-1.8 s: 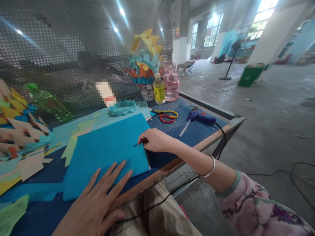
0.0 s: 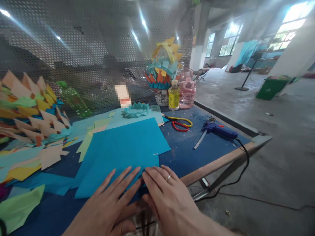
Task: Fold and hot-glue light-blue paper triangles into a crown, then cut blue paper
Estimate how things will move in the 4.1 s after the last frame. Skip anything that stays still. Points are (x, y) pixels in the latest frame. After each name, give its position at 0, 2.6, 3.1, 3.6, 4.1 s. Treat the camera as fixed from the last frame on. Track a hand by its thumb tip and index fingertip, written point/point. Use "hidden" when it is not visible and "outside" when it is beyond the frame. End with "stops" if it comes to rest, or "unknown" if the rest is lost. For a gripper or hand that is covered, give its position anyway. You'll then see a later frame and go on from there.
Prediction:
large blue paper sheet: (125, 157) (120, 164) (123, 162) (121, 163) (115, 166)
left hand: (137, 225)/(150, 191) outside/(87, 206) outside/(89, 206) outside/(85, 207) (67, 212)/(81, 190)
right hand: (146, 193)/(142, 175) (134, 221)/(136, 181) outside/(111, 196) (155, 212)/(148, 187) (155, 178)/(151, 160)

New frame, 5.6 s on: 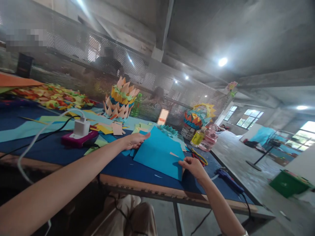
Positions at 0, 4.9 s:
peach paper square: (174, 155) (174, 165)
left hand: (155, 140)/(149, 143) (171, 159)/(165, 155)
right hand: (178, 161)/(185, 166) (191, 175)/(182, 172)

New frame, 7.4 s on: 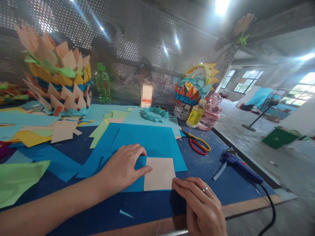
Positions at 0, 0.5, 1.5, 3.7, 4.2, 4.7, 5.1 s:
peach paper square: (159, 174) (159, 174) (160, 175) outside (81, 161) (114, 155) (115, 164)
left hand: (152, 165)/(145, 159) (152, 166)/(145, 159) (159, 191)/(161, 164) outside (58, 152)/(60, 143) (109, 145)/(112, 130) (111, 157)/(117, 144)

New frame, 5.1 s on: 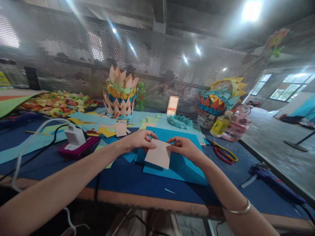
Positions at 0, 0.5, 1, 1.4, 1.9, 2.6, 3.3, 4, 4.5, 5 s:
peach paper square: (159, 153) (159, 167) (160, 166) (161, 165) (160, 166) (160, 165) (162, 157) (164, 167) (158, 163) (158, 162)
left hand: (159, 147)/(159, 140) (150, 145)/(151, 141) (151, 159)/(155, 148) (151, 165)/(150, 153) (155, 163)/(159, 142) (158, 156)/(155, 153) (159, 152)/(157, 149) (156, 157)/(158, 150) stops
right hand: (167, 147)/(167, 144) (167, 158)/(165, 154) (168, 161)/(164, 156) (169, 162)/(166, 156) (168, 162)/(164, 153) (168, 161)/(166, 155) (170, 150)/(173, 152) (173, 162)/(179, 169) (168, 161)/(173, 171) (172, 167)/(179, 171)

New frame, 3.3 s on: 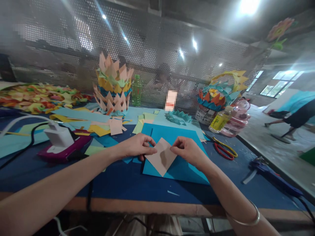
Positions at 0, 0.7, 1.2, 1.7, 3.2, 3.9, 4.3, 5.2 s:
peach paper square: (162, 157) (165, 167) (158, 164) (158, 162) stops
left hand: (160, 151)/(156, 148) (156, 157)/(157, 149) stops
right hand: (170, 149)/(174, 151) (174, 161)/(180, 169) (169, 161)/(175, 171) (174, 167)/(181, 171) (197, 191)/(193, 192) (197, 192)/(192, 191) (196, 188)/(190, 188) (171, 158)/(174, 163)

